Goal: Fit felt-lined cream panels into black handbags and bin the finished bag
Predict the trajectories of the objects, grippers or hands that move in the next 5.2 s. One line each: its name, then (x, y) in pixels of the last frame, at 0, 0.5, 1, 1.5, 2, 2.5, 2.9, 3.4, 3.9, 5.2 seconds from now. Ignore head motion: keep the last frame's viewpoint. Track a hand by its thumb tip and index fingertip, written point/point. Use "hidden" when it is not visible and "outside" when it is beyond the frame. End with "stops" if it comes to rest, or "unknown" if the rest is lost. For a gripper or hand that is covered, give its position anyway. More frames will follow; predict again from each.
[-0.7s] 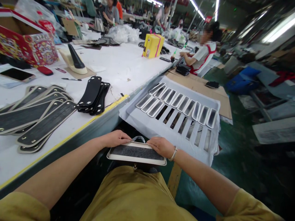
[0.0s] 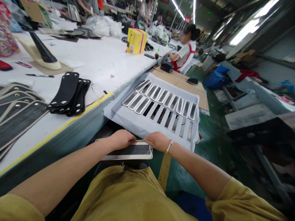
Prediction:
left hand: (133, 142)/(135, 143) (135, 142)/(136, 145) (133, 146)/(138, 145) (134, 145)/(138, 144) (121, 145)/(129, 143) (105, 145)/(113, 142) (106, 145)/(112, 142) (110, 146)/(122, 142) (125, 145)/(135, 142) (111, 146)/(124, 141)
right hand: (145, 141)/(147, 144) (146, 142)/(148, 146) (147, 145)/(146, 147) (150, 143)/(144, 146) (149, 142)/(144, 145) (149, 143)/(144, 145) (149, 142)/(143, 144) (148, 143)/(145, 145) (148, 148)/(143, 143) (134, 143)/(133, 144)

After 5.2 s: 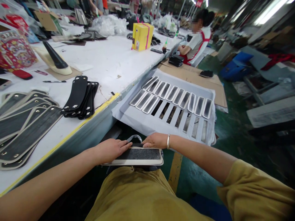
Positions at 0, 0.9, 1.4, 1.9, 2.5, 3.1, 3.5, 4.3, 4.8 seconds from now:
black handbag: (134, 167) (130, 165) (129, 166) (129, 166) (130, 166) (130, 166) (139, 170) (145, 171) (144, 172)
left hand: (120, 150)/(133, 145) (113, 146)/(121, 145) (108, 147)/(117, 146) (107, 149)/(115, 147) (104, 153)/(116, 147) (108, 151)/(115, 147) (138, 170)/(140, 164) (142, 169)/(144, 167) (141, 170)/(145, 167)
right hand: (143, 147)/(142, 148) (127, 145)/(123, 147) (122, 145)/(121, 148) (116, 145)/(115, 147) (132, 146)/(129, 149) (135, 147)/(130, 142) (154, 164)/(152, 161) (158, 168)/(156, 168) (159, 167)/(156, 167)

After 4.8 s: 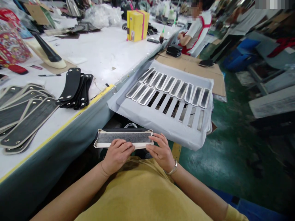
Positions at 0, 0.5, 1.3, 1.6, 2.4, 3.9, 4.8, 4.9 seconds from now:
black handbag: (135, 152) (135, 152) (137, 152) (137, 152) (125, 151) (121, 151) (113, 150) (112, 150)
left hand: (131, 150)/(135, 148) (134, 149)/(134, 148) (133, 146)/(133, 149) (133, 144)/(133, 146) (122, 146)/(119, 147) (108, 147)/(106, 146) (108, 143)/(106, 147) (105, 143)/(103, 140)
right hand: (149, 148)/(146, 148) (148, 148)/(147, 149) (149, 146)/(146, 147) (148, 145)/(147, 145) (141, 154)/(135, 146) (129, 155)/(124, 146) (120, 155)/(115, 145) (119, 154)/(114, 145)

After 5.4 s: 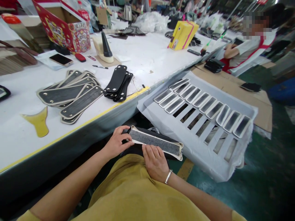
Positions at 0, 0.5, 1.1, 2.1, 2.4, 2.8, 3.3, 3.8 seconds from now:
black handbag: (139, 150) (138, 147) (132, 146) (150, 154) stops
left hand: (132, 141)/(131, 142) (133, 139)/(131, 141) (128, 139)/(126, 132) (135, 141)/(126, 127) (139, 148)/(143, 139) (147, 156)/(156, 150) (164, 165)/(171, 155) (173, 157)/(175, 138)
right hand: (146, 156)/(143, 145) (145, 155)/(141, 145) (138, 151)/(134, 141) (164, 162)/(159, 152) (166, 164)/(161, 154) (162, 162)/(159, 151) (179, 167)/(182, 153) (175, 159)/(167, 167)

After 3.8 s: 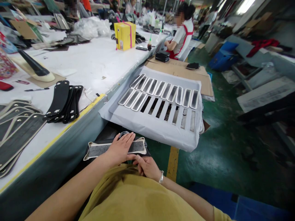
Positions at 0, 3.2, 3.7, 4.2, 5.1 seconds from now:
black handbag: (115, 161) (107, 164) (107, 164) (107, 164) (113, 158)
yellow plastic scraper: hidden outside (27, 176) (118, 154) (154, 147)
left hand: (136, 154)/(135, 135) outside unknown

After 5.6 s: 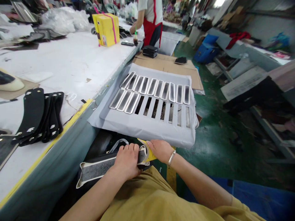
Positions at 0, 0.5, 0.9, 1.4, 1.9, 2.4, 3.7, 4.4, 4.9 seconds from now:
yellow plastic scraper: (150, 152) (150, 152) (154, 149) (150, 154) (147, 150) (147, 150) (148, 148) (150, 147) (149, 144)
left hand: (140, 167)/(137, 151) (141, 170)/(137, 151) (143, 170)/(144, 144) (144, 169)/(146, 151) (141, 167)/(142, 151) (142, 166)/(138, 154) (143, 165)/(139, 151) (143, 166)/(134, 143) (144, 168)/(136, 146)
right hand: (147, 142)/(151, 148) (146, 141)/(150, 147) (152, 139)/(154, 150) (149, 142)/(151, 151) (145, 140)/(149, 145) (143, 140)/(146, 144) (139, 140)/(145, 143) (140, 141)/(145, 141) (137, 143)/(143, 140)

